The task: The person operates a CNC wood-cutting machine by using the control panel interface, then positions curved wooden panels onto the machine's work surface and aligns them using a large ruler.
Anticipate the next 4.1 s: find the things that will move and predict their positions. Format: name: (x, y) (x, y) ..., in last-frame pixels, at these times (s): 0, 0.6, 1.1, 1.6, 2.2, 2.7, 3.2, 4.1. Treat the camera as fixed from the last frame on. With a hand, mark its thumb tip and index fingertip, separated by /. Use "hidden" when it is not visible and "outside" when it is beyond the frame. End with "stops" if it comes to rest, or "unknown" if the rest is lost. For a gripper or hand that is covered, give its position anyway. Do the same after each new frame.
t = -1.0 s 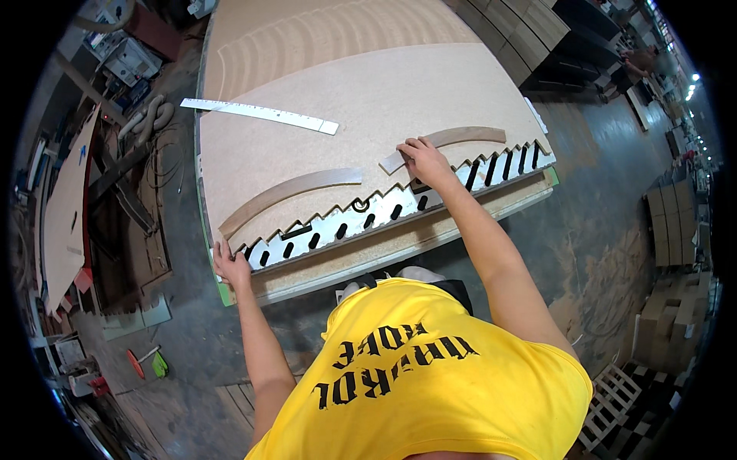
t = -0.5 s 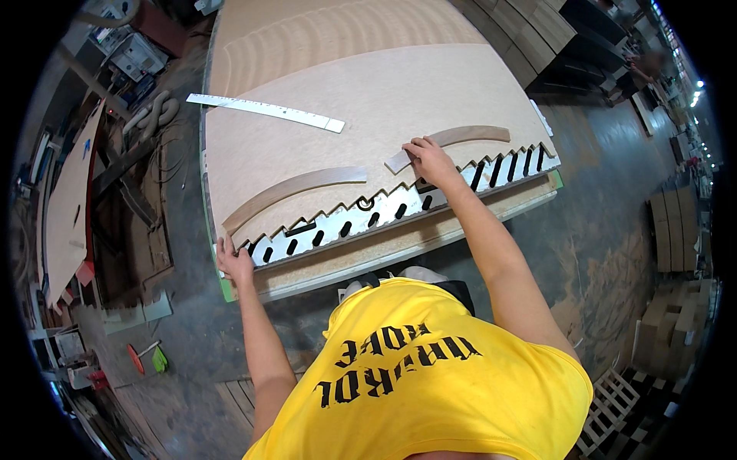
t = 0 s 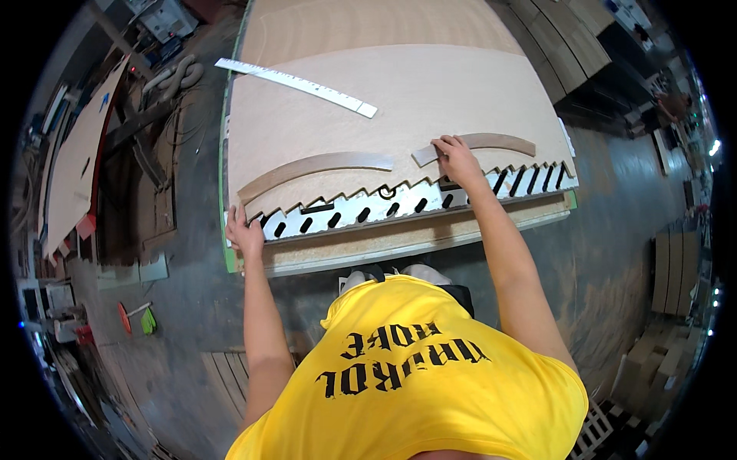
large wooden panel with sawtooth edge: (391, 124) (379, 121) (382, 119) (381, 119) (369, 119) (360, 96) stops
left hand: (255, 223)/(243, 204) (258, 228)/(238, 211) (243, 210)/(233, 199) (245, 213)/(240, 198) (261, 215)/(253, 201) (193, 279)/(188, 268) (152, 284)/(149, 278) (120, 133)/(120, 128)
right hand: (444, 156)/(435, 141) (413, 183)/(415, 163) (404, 186)/(401, 163) (405, 191)/(400, 165) (416, 172)/(412, 157) (278, 214)/(268, 206) (187, 211)/(185, 206) (184, 123)/(187, 119)

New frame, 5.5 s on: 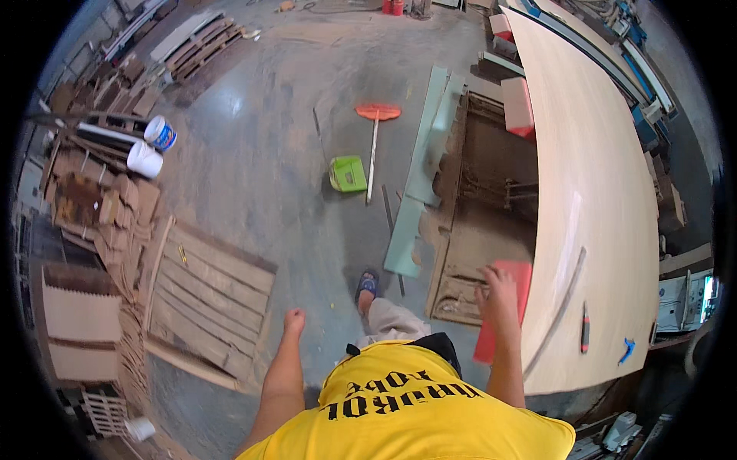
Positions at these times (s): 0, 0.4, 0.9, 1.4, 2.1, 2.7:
left hand: (304, 313)/(302, 313) (293, 253)/(295, 256) (375, 110)/(374, 108) (350, 112)/(347, 116) (412, 16)/(411, 17) (412, 31)/(408, 35)
right hand: (479, 286)/(482, 267) (421, 144)/(421, 125) (457, 138)/(461, 139) (453, 52)/(455, 51) (474, 27)/(478, 29) outside

